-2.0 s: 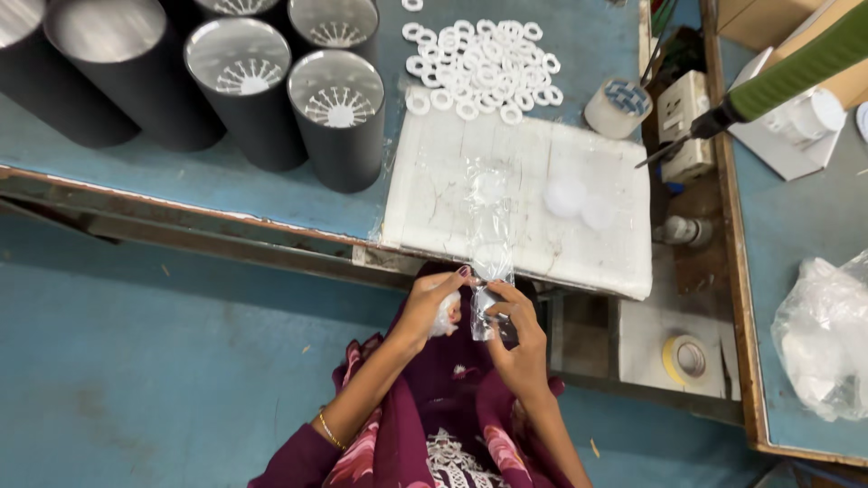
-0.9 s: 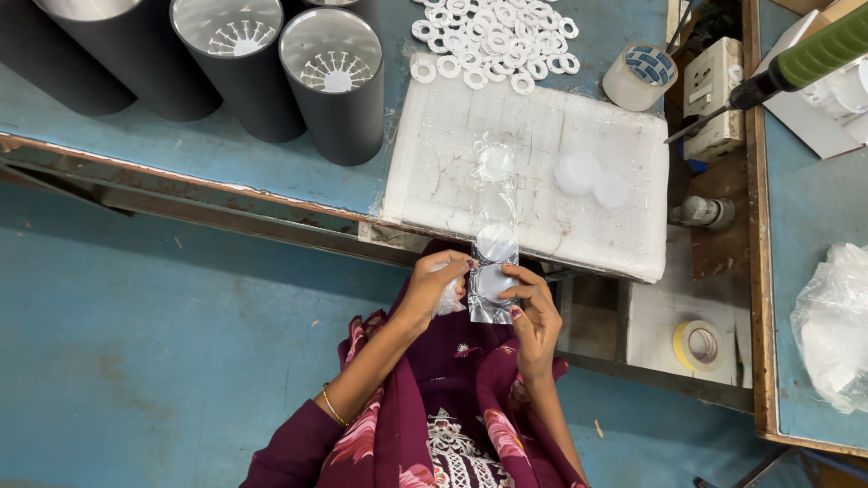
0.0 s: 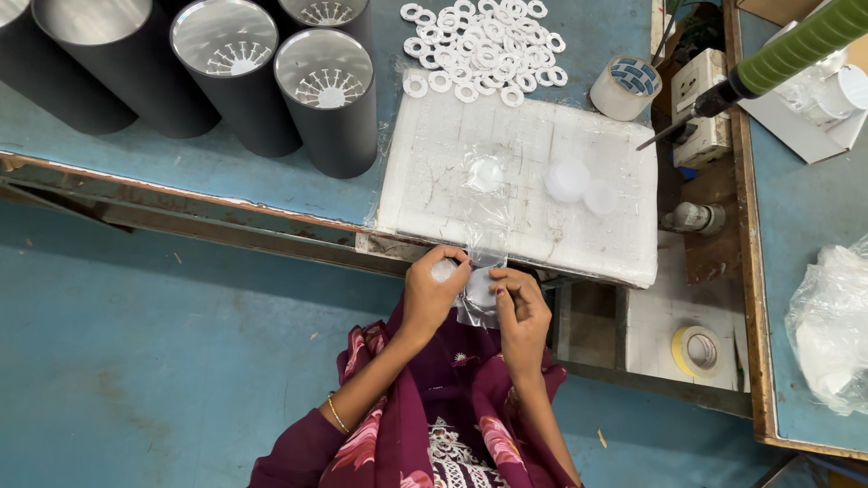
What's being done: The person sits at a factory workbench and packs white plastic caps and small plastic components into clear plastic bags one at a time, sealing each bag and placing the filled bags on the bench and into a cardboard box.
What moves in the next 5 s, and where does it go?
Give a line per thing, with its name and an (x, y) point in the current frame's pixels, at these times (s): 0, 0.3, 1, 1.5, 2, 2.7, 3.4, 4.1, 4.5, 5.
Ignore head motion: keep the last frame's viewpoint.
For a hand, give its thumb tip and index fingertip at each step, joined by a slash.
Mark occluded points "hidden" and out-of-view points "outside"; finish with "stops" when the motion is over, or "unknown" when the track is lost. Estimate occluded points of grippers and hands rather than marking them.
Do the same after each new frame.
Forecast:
crumpled wad of clear plastic: (442, 272) (455, 279) (443, 284) (449, 287) (451, 262) (454, 282) (470, 324) (462, 311) (455, 318) (449, 338)
clear plastic packaging strip: (483, 240) (488, 238) (478, 295) (476, 301) (497, 242) (498, 234) (503, 272) (500, 270) (518, 296) (482, 321)
left hand: (466, 265)/(465, 263) (480, 268)/(474, 260) (468, 276)/(473, 277) (472, 275)/(464, 275) (472, 238)/(471, 246) (473, 249)/(474, 262) (495, 300)/(495, 303) (485, 294)/(480, 292) (483, 304)/(487, 306) (486, 330)/(479, 331)
right hand: (497, 289)/(494, 286) (475, 255)/(488, 268) (491, 266)/(492, 279) (498, 274)/(493, 292) (521, 262)/(519, 277) (526, 256)/(528, 258) (514, 289)/(521, 299) (511, 295)/(509, 319) (558, 297)/(558, 291) (489, 315)/(479, 291)

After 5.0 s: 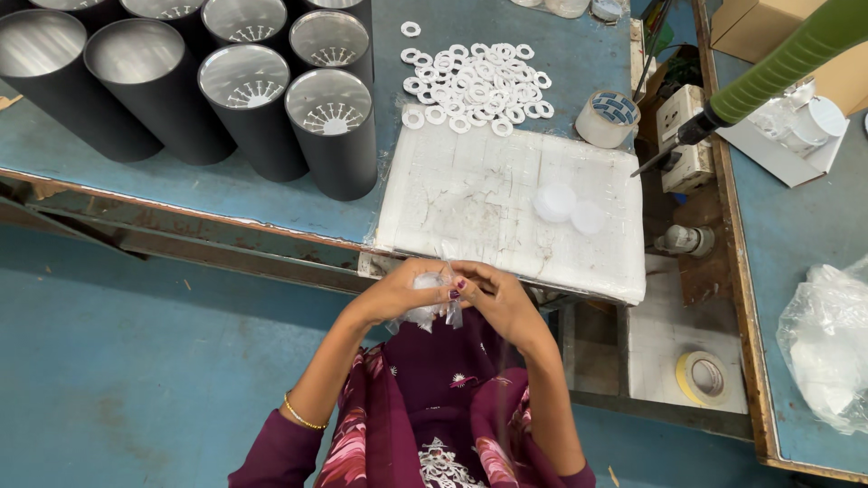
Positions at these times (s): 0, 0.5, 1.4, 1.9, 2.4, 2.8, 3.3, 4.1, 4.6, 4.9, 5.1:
crumpled wad of clear plastic: (423, 301) (422, 300) (406, 304) (372, 283) (398, 291) (383, 311) (464, 284) (447, 282) (439, 284) (464, 286) (472, 294)
clear plastic packaging strip: (452, 287) (450, 272) (434, 321) (404, 310) (426, 329) (458, 323) (467, 335) (481, 339) (477, 338) (506, 332) (504, 337)
left hand: (454, 292)/(450, 297) (446, 285)/(450, 288) (416, 318)/(418, 315) (372, 293)/(382, 297) (397, 312)/(402, 310) (419, 292)/(411, 315) (490, 278)/(483, 281) (472, 277)/(464, 282) (462, 277)/(455, 280) (488, 278)/(481, 280) (492, 297)/(488, 295)
right hand: (457, 281)/(451, 266) (468, 269)/(454, 264) (447, 287)/(440, 283) (530, 263)/(504, 239) (467, 271)/(462, 285) (523, 274)/(511, 280) (500, 288)/(501, 297) (520, 258)/(524, 269) (550, 266)/(549, 272) (528, 277)/(537, 254) (503, 287)/(506, 254)

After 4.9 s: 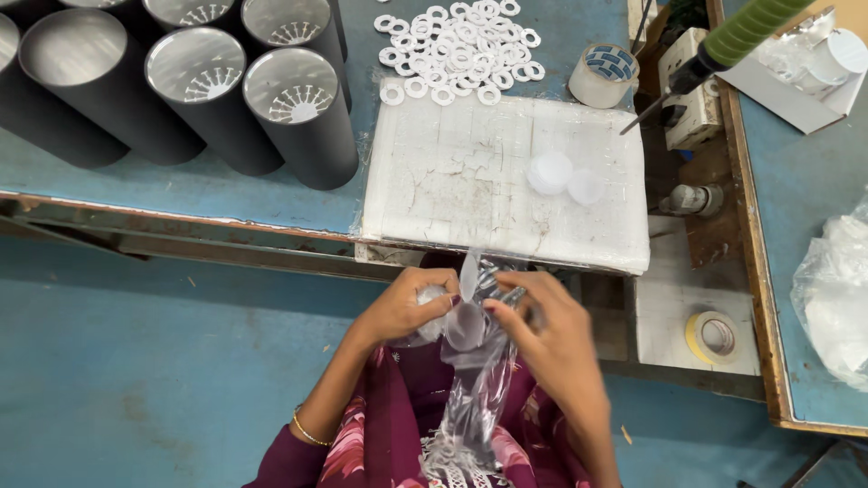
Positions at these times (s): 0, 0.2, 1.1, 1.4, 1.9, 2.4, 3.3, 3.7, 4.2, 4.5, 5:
crumpled wad of clear plastic: (429, 312) (437, 322) (448, 297) (473, 320) (398, 301) (367, 367) (412, 359) (441, 367) (454, 363) (458, 359) (448, 348)
clear plastic packaging strip: (475, 366) (473, 372) (499, 318) (503, 314) (476, 320) (458, 375) (485, 379) (541, 365) (554, 356) (548, 369) (503, 289)
translucent white plastic discs: hidden hidden (549, 314) (553, 316) (559, 317) (603, 209) (593, 226) (616, 229) (628, 229) (632, 223) (634, 214)
left hand: (454, 302)/(448, 302) (459, 325)/(456, 320) (466, 281)/(463, 276) (489, 305)/(495, 300) (397, 268)/(407, 267) (362, 324)/(377, 324) (408, 319)/(423, 320) (436, 329)/(447, 329) (447, 323)/(460, 324) (450, 321)/(463, 321) (439, 307)/(453, 310)
right hand: (496, 304)/(506, 275) (469, 316)/(472, 275) (543, 300)/(522, 292) (502, 300)/(510, 302) (574, 298)/(539, 278) (590, 217)/(603, 192) (573, 253)/(620, 179) (613, 219)/(628, 186) (600, 262)/(638, 187) (613, 246)/(638, 190) (603, 240)/(645, 188)

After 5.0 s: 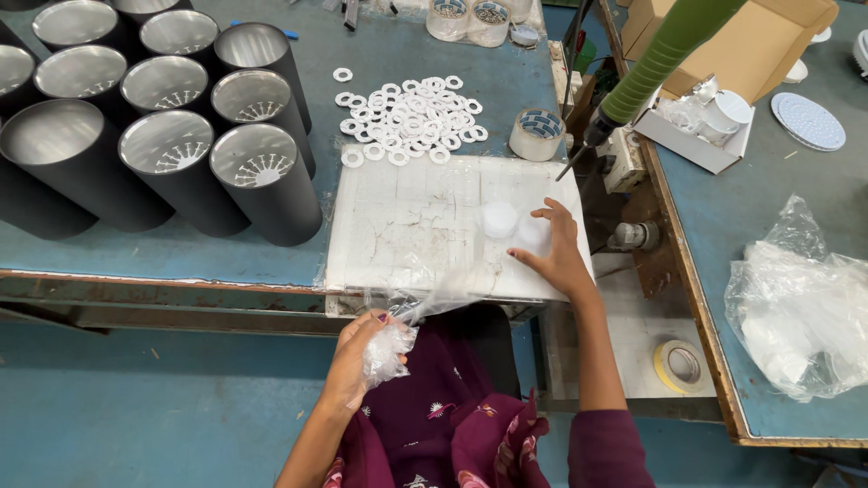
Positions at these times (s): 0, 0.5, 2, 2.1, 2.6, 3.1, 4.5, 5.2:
crumpled wad of clear plastic: (387, 352) (381, 352) (378, 322) (394, 315) (427, 303) (462, 308) (484, 327) (468, 327)
clear plastic packaging strip: (431, 298) (447, 328) (450, 319) (439, 302) (464, 334) (488, 371) (505, 392) (496, 379)
left hand: (377, 317)/(390, 320) (372, 316)/(384, 320) (370, 298)/(380, 297) (389, 289)/(397, 291) (422, 277)/(435, 288) (403, 284)/(421, 259) (458, 342)/(491, 333) (473, 356)/(474, 339)
right hand: (511, 253)/(538, 209) (517, 254)/(527, 218) (491, 273)/(491, 237) (457, 327)/(450, 263) (482, 303)/(459, 280) (477, 325)/(478, 284) (500, 336)/(507, 332) (513, 325)/(483, 312)

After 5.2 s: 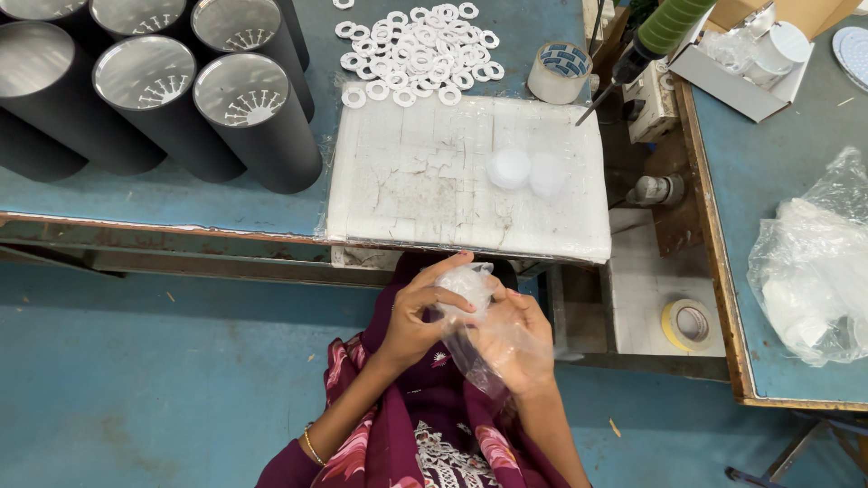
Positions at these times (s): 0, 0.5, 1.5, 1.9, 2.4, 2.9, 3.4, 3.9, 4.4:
crumpled wad of clear plastic: (462, 291) (469, 293) (482, 335) (487, 321) (475, 281) (478, 286) (585, 321) (687, 347) (535, 358)
clear plastic packaging strip: (491, 350) (512, 269) (493, 281) hidden hidden hidden hidden hidden hidden
left hand: (466, 323)/(468, 305) (465, 289)/(446, 290) (511, 361)/(522, 326) (520, 361)/(530, 289) (462, 289)/(473, 246) (454, 268)/(478, 262) (562, 277)/(570, 256) (692, 356)/(674, 344) (563, 361)/(541, 357)
right hand: (513, 291)/(480, 276) (505, 293)/(482, 278) (493, 315)/(501, 299) (506, 296)/(497, 284) (542, 271)/(515, 269) (481, 272)/(492, 261) (615, 294)/(630, 253) (773, 323)/(733, 287) outside

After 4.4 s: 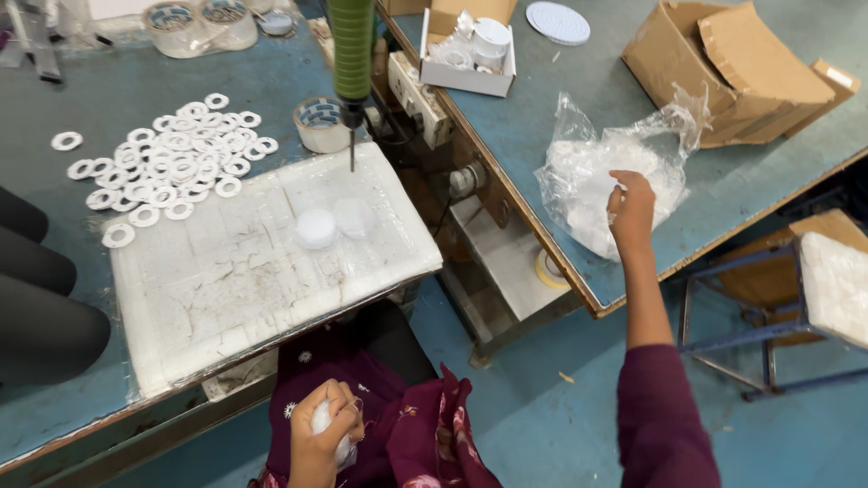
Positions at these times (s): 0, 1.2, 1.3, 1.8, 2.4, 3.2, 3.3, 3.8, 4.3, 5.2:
crumpled wad of clear plastic: (330, 426) (287, 486) outside (291, 474) outside outside outside outside (37, 433) (58, 360)
clear plastic strip with white discs: (637, 169) (660, 200) (661, 206) (479, 297) (91, 427) outside (28, 379) outside (31, 327) (44, 276)
left hand: (357, 411)/(334, 422) (316, 465)/(294, 480) (313, 471)/(291, 485) (321, 464)/(315, 438) (150, 479)/(171, 456) outside outside (26, 441)/(2, 429) (45, 398)/(61, 397) (66, 354)/(74, 336)
right hand: (619, 183)/(613, 165) (699, 172)/(703, 174) (703, 171)/(709, 173) (497, 248)/(492, 233) (81, 413)/(91, 403) (67, 384)/(65, 384) (73, 376)/(70, 376) (96, 354)/(91, 361) (105, 353)/(98, 374) (86, 305)/(84, 309)

